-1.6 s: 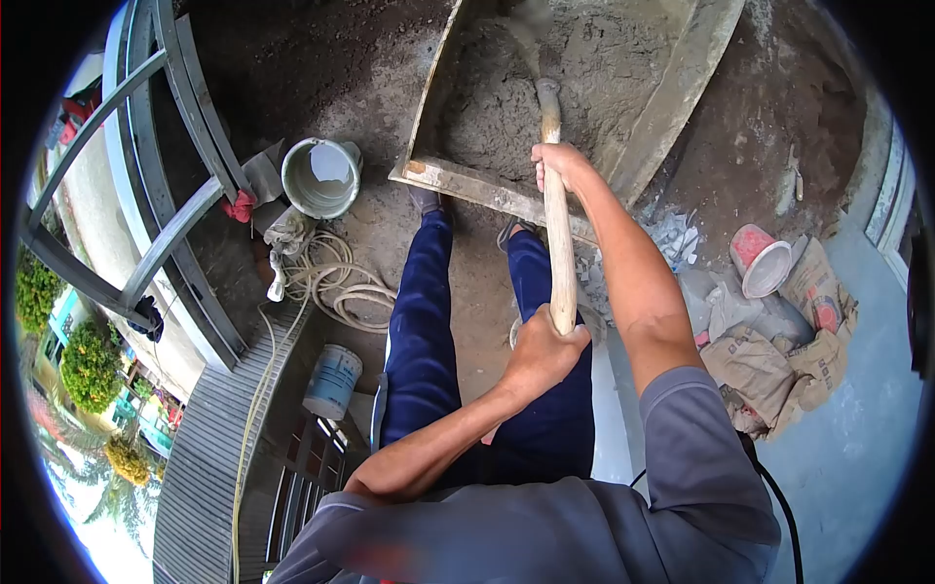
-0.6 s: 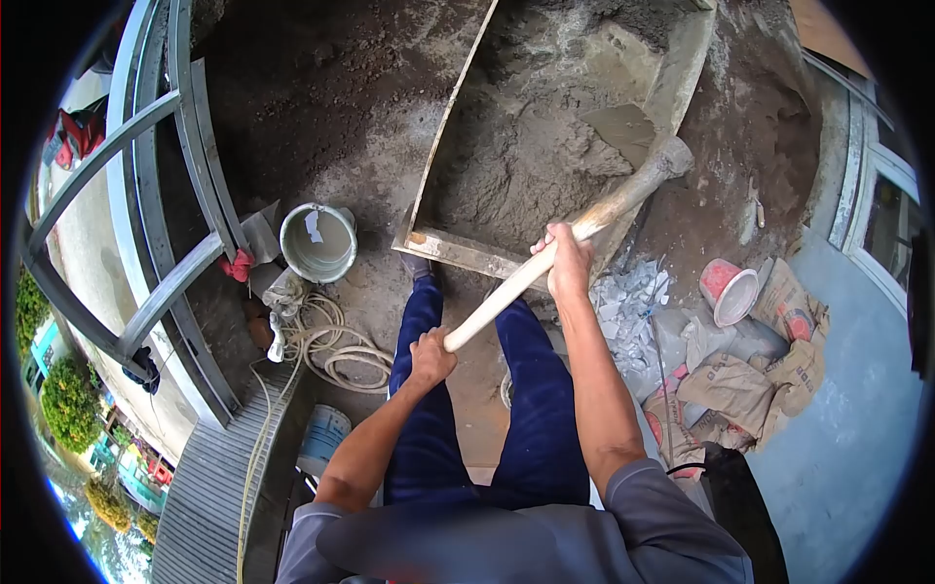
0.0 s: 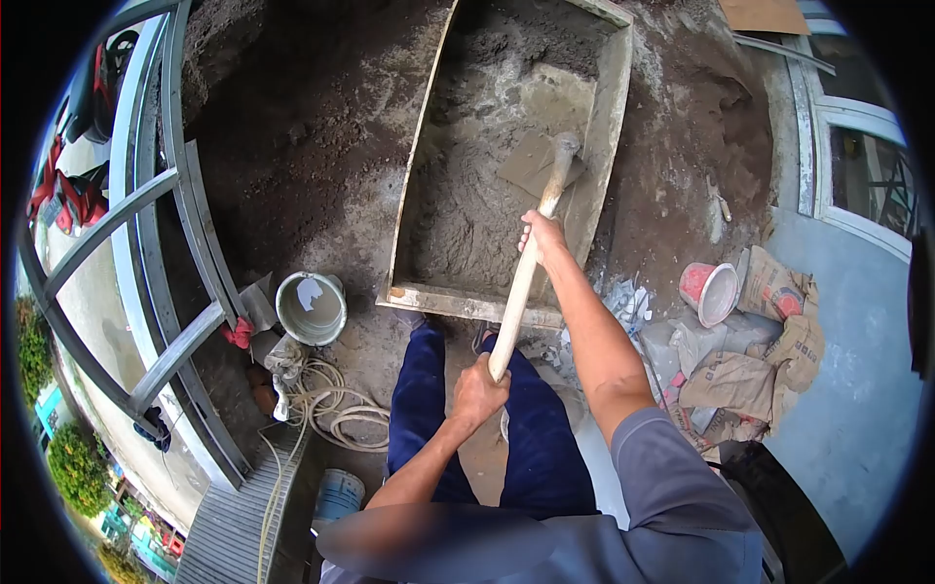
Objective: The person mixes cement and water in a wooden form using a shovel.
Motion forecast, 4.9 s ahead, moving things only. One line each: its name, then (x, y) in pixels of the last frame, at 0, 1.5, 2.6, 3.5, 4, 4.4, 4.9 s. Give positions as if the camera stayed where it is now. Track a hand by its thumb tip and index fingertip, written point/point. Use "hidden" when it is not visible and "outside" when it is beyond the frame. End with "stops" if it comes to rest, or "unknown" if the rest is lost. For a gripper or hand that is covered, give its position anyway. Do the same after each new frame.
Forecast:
wooden-handled hoe (mixing shovel): (535, 241) (546, 130) (501, 186) (553, 138) (557, 101) (505, 228) (532, 66)
left hand: (507, 376)/(493, 368) (551, 252)/(536, 251) (503, 342)/(492, 340) (568, 285)/(554, 278) (578, 207)/(563, 203) (459, 371)/(450, 369) (519, 181)/(508, 178)
right hand: (523, 215)/(528, 221) (526, 105)/(529, 110) (484, 162)/(486, 169) (535, 102)/(539, 109) (534, 73)/(538, 76) (495, 203)/(499, 213) (518, 25)/(523, 31)

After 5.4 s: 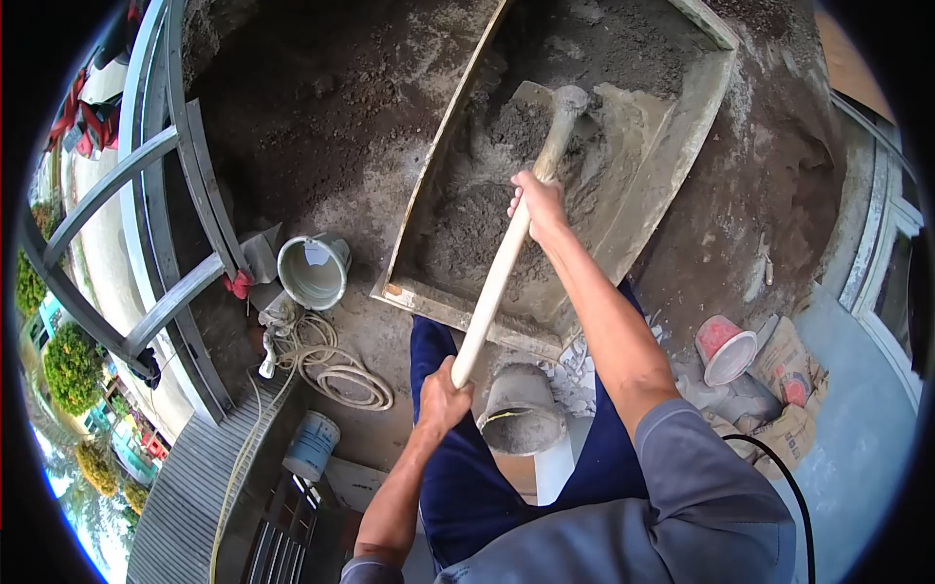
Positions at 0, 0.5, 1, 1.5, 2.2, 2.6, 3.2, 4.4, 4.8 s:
wooden-handled hoe (mixing shovel): (522, 219) (460, 304) (606, 171) (655, 123) (566, 259) (590, 67) (558, 197) (672, 140) (579, 259)
left hand: (466, 382)/(459, 371) (401, 476)/(390, 472) (546, 355)/(533, 341) (587, 223)/(588, 218) (451, 405)/(449, 395) (488, 144)/(492, 136) (516, 355)/(515, 347) (638, 309)/(624, 293) (580, 417)/(559, 396)
right hand: (517, 177)/(519, 185) (454, 263)/(459, 275) (597, 126)/(601, 135) (661, 78)/(663, 90) (584, 220)/(580, 229) (612, 40)/(612, 52) (553, 153)/(558, 165) (658, 79)/(661, 88) (558, 207)/(562, 212)

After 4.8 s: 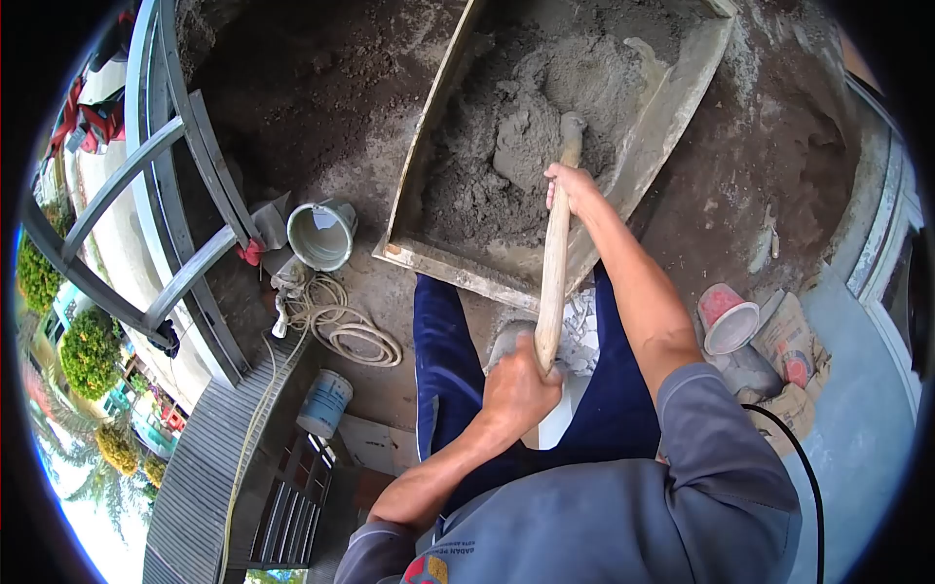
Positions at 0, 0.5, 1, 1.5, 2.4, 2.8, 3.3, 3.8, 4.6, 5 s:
wooden-handled hoe (mixing shovel): (558, 219) (460, 325) (515, 224) (568, 42) (407, 319) (529, 212) (559, 199) (471, 317) (519, 213) (553, 41)
left hand: (550, 368)/(531, 347) (378, 421)/(373, 414) (473, 377)/(461, 359) (581, 164)/(558, 154) (352, 449)/(344, 442) (481, 370)/(468, 356) (566, 340)/(549, 319) (372, 419)/(373, 410) (470, 366)/(460, 358) (529, 189)/(504, 175)
right hand: (545, 170)/(549, 174) (442, 303)/(447, 310) (516, 181)/(521, 188) outside/(552, 4) (392, 286)/(401, 295) (528, 164)/(537, 169) (544, 152)/(550, 154) (464, 296)/(468, 300) (518, 165)/(527, 172) outside

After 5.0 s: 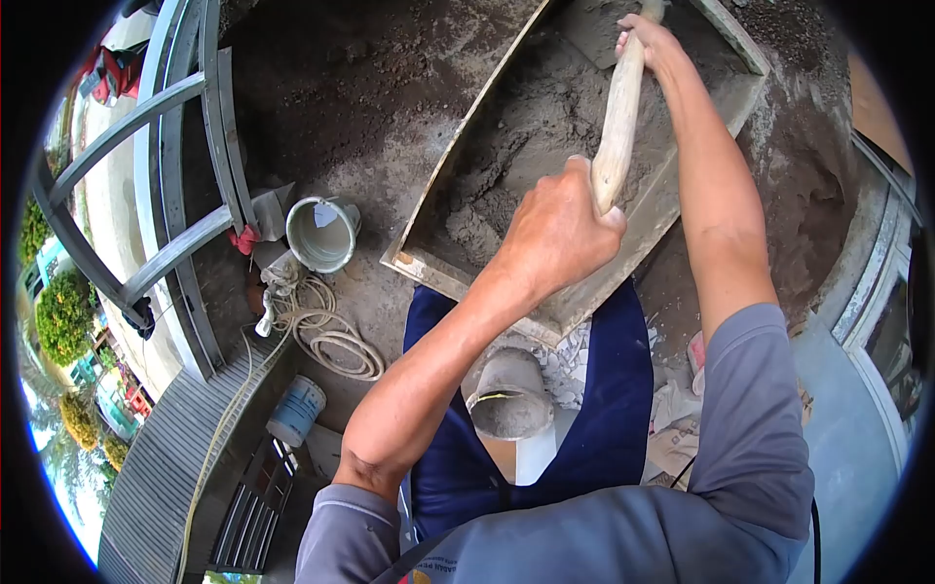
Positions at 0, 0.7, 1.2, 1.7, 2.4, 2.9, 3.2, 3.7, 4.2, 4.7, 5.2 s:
wooden-handled hoe (mixing shovel): (628, 73) (493, 347) (432, 347) (551, 242) (529, 305) (503, 347) (511, 370) (603, 276) (723, 135) (677, 189) (517, 291)
left hand: (607, 213)/(578, 194) (423, 537)/(414, 513) (338, 459)/(330, 451) (478, 389)/(468, 377) (528, 441)/(508, 427) (392, 433)/(394, 421) (386, 455)/(386, 446) (548, 426)/(537, 415) (689, 268)/(679, 249) (669, 322)/(649, 302) (390, 398)/(381, 388)
right hand: (614, 19)/(624, 28) (505, 276)/(510, 283) (424, 319)/(429, 325) (559, 187)/(564, 195) (518, 255)/(521, 260) (503, 325)/(506, 329) (509, 352)/(513, 351) (599, 237)/(600, 246) (716, 86)/(715, 94) (658, 144)/(660, 148) (524, 260)/(524, 271)

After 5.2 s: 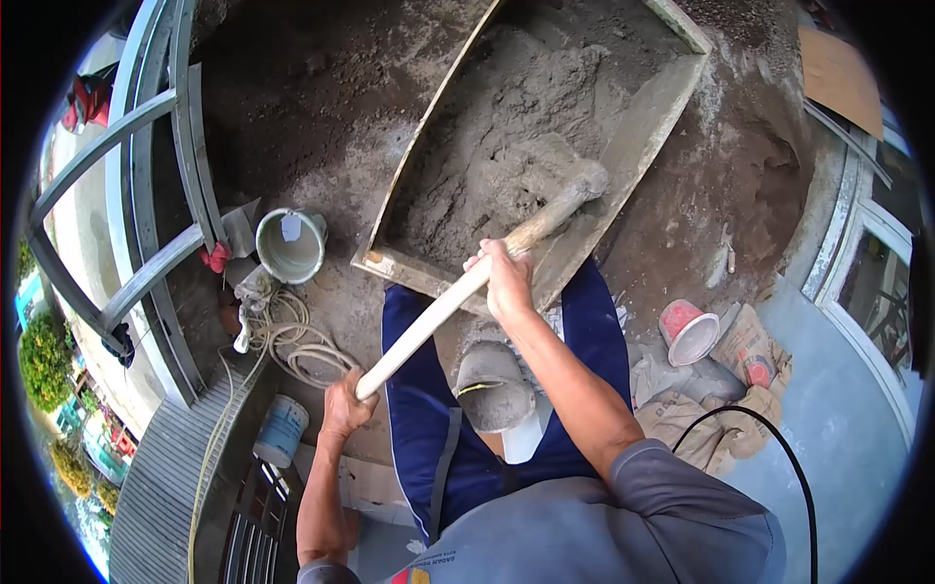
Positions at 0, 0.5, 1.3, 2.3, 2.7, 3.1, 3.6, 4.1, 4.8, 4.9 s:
wooden-handled hoe (mixing shovel): (484, 270) (515, 236) (580, 146) (435, 264) (526, 184) (593, 176) (422, 253) (528, 269) (647, 156) (655, 140)
left hand: (373, 390)/(364, 381) (509, 380)/(491, 369) (578, 292)/(555, 276) (371, 408)/(362, 404) (475, 330)/(465, 318) (526, 330)/(514, 320) (376, 391)/(366, 386) (467, 442)/(455, 436) (614, 310)/(602, 294) (643, 276)/(629, 262)
right hand: (488, 239)/(488, 250) (502, 196)/(507, 205) (567, 111)/(570, 116) (439, 230)/(443, 239) (525, 142)/(525, 150) (591, 138)/(593, 146) (422, 215)/(427, 222) (525, 226)/(527, 233) (638, 107)/(638, 114) (641, 87)/(642, 95)

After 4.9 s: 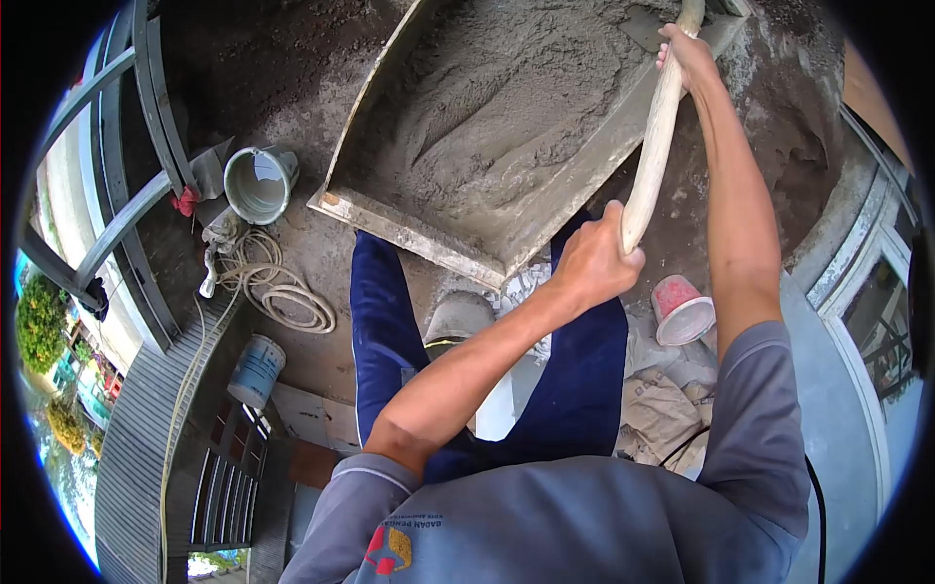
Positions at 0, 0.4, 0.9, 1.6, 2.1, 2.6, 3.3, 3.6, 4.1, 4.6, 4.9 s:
wooden-handled hoe (mixing shovel): (669, 88) (540, 185) (391, 255) (629, 137) (614, 136) (513, 219) (360, 262) (362, 247) (612, 104) (589, 72) (502, 170)
left hand: (632, 252)/(616, 231) (495, 337)/(486, 311) (291, 415)/(287, 402) (539, 305)/(527, 288) (587, 292)/(572, 277) (481, 368)/(470, 352) (244, 364)/(244, 356) (278, 416)/(272, 404) (527, 306)/(513, 284) (572, 228)/(556, 219) (479, 334)/(468, 321)
right hand: (660, 29)/(660, 38) (541, 132)/(544, 138) (400, 210)/(403, 220) (637, 78)/(638, 91) (606, 88)/(607, 97) (510, 178)/(512, 186) (363, 235)/(368, 239) (367, 204)/(373, 213) (613, 53)/(617, 65) (577, 27)/(581, 37) (494, 128)/(498, 136)

